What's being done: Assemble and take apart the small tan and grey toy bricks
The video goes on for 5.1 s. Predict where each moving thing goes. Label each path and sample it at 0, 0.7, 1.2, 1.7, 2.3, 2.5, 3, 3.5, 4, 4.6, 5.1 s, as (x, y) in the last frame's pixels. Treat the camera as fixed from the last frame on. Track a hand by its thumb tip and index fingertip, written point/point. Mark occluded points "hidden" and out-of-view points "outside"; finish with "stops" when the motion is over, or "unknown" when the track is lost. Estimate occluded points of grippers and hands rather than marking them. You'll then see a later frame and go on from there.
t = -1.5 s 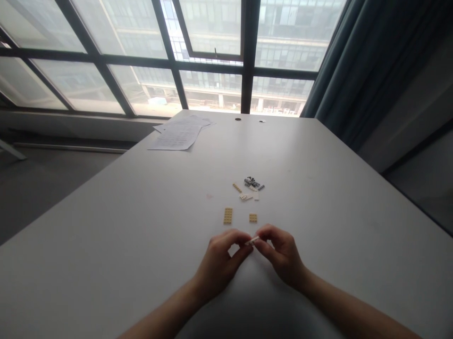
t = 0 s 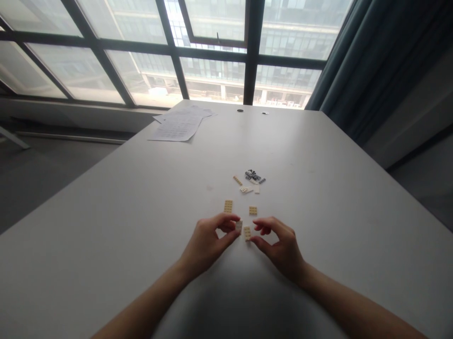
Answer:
white studded plate: (239, 226) (228, 230) stops
tan 2x4 brick: (247, 234) (247, 234) (248, 232) (247, 240) (245, 241) (247, 244) (245, 248) (248, 242) (244, 243) (252, 234) (249, 230)
left hand: (238, 233)/(240, 223) (226, 236)/(227, 225) (227, 234)/(230, 224) (246, 247)/(249, 239) (250, 251)/(247, 239) (248, 244)/(249, 252) (241, 233)/(241, 261) (251, 246)/(245, 258) (243, 234)/(241, 250) (225, 223)/(230, 226) (223, 222)/(225, 219)
right hand: (254, 238)/(254, 225) (251, 243)/(246, 228) (252, 241)/(249, 228) (252, 239)/(246, 251) (252, 247)/(250, 240) (251, 251)/(247, 247) (243, 261)/(245, 241) (248, 251)/(251, 232) (247, 255)/(248, 242) (252, 241)/(253, 227) (251, 238)/(249, 223)

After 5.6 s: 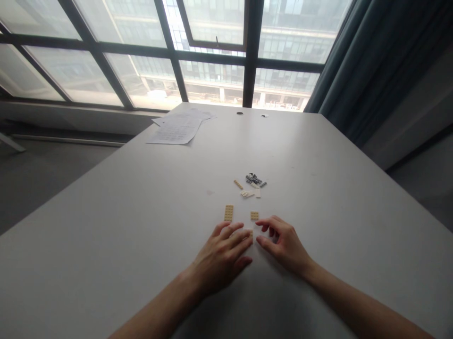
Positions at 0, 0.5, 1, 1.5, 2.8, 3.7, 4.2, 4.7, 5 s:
grey brick with holes: hidden hidden hidden hidden (240, 237) (245, 241) (249, 241) (256, 235) (257, 235)
left hand: (249, 256)/(256, 241) (236, 242)/(243, 238) (240, 246)/(248, 245) (234, 240)/(241, 239) (240, 245)/(243, 233) (237, 245)/(244, 238) (244, 253)/(255, 234) (245, 250)/(255, 243) (246, 250)/(255, 241)
right hand: (260, 236)/(256, 225) (239, 184)/(239, 179) (261, 178)/(256, 174) (252, 179)/(243, 177) (250, 244)/(246, 235) (245, 249)/(251, 252) (249, 250)/(252, 231) (256, 246)/(254, 234) (260, 249)/(252, 229)

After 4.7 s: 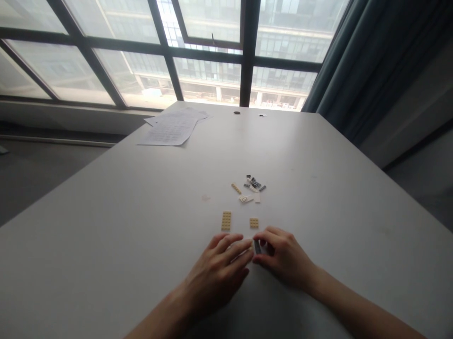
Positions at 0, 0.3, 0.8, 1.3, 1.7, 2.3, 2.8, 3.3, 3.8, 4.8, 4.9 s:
long thin tan plate: (236, 188) (236, 188) (236, 188) (236, 188) (236, 188) (234, 188) (257, 231) (261, 231) (259, 236) (254, 237) (254, 239)
left hand: (245, 264)/(256, 255) (246, 264)/(256, 253) (245, 264)/(256, 254) (243, 262)/(254, 253) (233, 229)/(240, 222) (232, 187)/(233, 191) (254, 226)/(255, 227) (256, 229)/(252, 231) (256, 226)/(247, 240) (245, 216)/(246, 237) (251, 221)/(247, 237)
right hand: (256, 257)/(254, 244) (261, 261)/(252, 238) (255, 255)/(251, 242) (253, 258)/(250, 234) (258, 244)/(255, 232) (262, 237)/(259, 230) (265, 233)/(262, 236) (270, 231)/(265, 231) (265, 235)/(262, 242) (256, 254)/(260, 262) (256, 254)/(261, 262)

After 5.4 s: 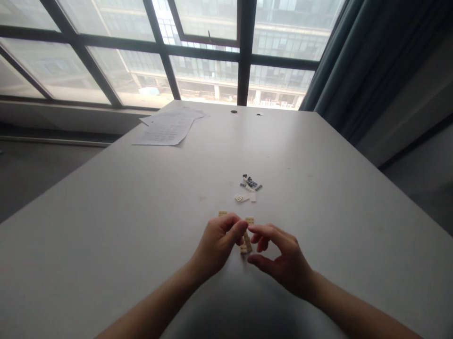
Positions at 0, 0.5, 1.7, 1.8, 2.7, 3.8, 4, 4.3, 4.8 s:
long thin tan plate: (247, 241) (250, 243) (263, 224) stops
thin grey plate: (258, 187) (258, 187) (258, 187) (258, 187) (259, 188) (261, 223) (262, 222) stops
left hand: (247, 222)/(242, 240) (249, 224)/(244, 243) (220, 205)/(220, 206) (219, 203)/(218, 203) (261, 192)/(256, 188) (259, 219)/(259, 232) (262, 228)/(263, 227) (261, 227)/(260, 225) (264, 230)/(262, 225)
right hand: (250, 259)/(250, 231) (250, 257)/(252, 232) (263, 234)/(260, 215) (263, 234)/(260, 215) (268, 220)/(264, 212) (263, 227)/(262, 226) (266, 220)/(267, 224) (272, 220)/(270, 226) (272, 222)/(271, 220)

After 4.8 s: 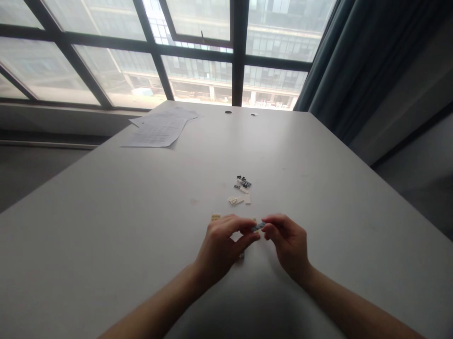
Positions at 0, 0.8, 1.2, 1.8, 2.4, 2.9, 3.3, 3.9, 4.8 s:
thin grey plate: (258, 227) (258, 233) (264, 228) (263, 233) (261, 227) (268, 214) (263, 226) (267, 217) (260, 259)
left hand: (258, 235)/(256, 229) (261, 238)/(255, 227) (267, 239)/(259, 236) (270, 247)/(259, 242) (262, 235)/(257, 232) (257, 238)/(259, 230) (263, 254)/(263, 233) (249, 227)/(253, 221) (245, 226)/(249, 224)
right hand: (266, 226)/(265, 223) (261, 245)/(267, 241) (270, 226)/(267, 223) (268, 229)/(261, 226) (263, 239)/(261, 218) (269, 222)/(267, 210) (267, 233)/(260, 222) (269, 224)/(266, 214) (267, 269)/(258, 256)

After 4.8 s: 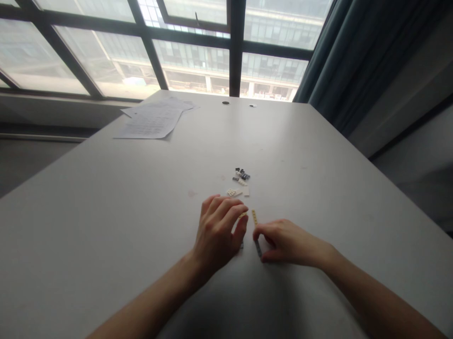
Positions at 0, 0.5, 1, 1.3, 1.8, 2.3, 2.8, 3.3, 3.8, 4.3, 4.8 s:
thin grey plate: (258, 249) (251, 246) (247, 241) (246, 241) hidden hidden hidden hidden hidden hidden (238, 240)
left hand: (244, 217)/(248, 215) (243, 216)/(247, 216) (244, 216)/(247, 218) (244, 217)/(247, 218) (246, 220)/(251, 222) (248, 220)/(252, 223) (251, 226)/(256, 228) (260, 242)/(267, 241) (260, 246)/(268, 242) (257, 243)/(265, 238) (235, 212)/(235, 216)
right hand: (265, 258)/(257, 246) (257, 256)/(250, 244) (250, 250)/(247, 238) (250, 249)/(247, 236) (243, 252)/(248, 247) (245, 249)/(243, 243) (246, 248)/(246, 247) (249, 247)/(240, 245) (244, 246)/(238, 244) (246, 245)/(239, 243) (241, 250)/(238, 238)

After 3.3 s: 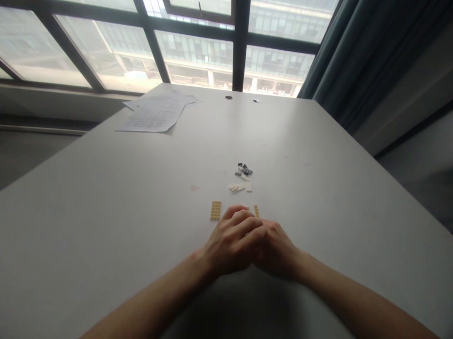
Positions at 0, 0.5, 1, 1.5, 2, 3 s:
thin grey plate: hidden hidden hidden (240, 235) (245, 226) (244, 227)
left hand: (261, 238)/(269, 237) (262, 242)/(271, 238) (259, 239)/(267, 235) (237, 207)/(237, 211) (241, 210)/(228, 219) (237, 210)/(229, 219)
right hand: (250, 243)/(241, 240) (245, 241)/(239, 240) (247, 240)/(240, 238) (242, 245)/(240, 233) (247, 235)/(246, 223) (247, 236)/(245, 226)

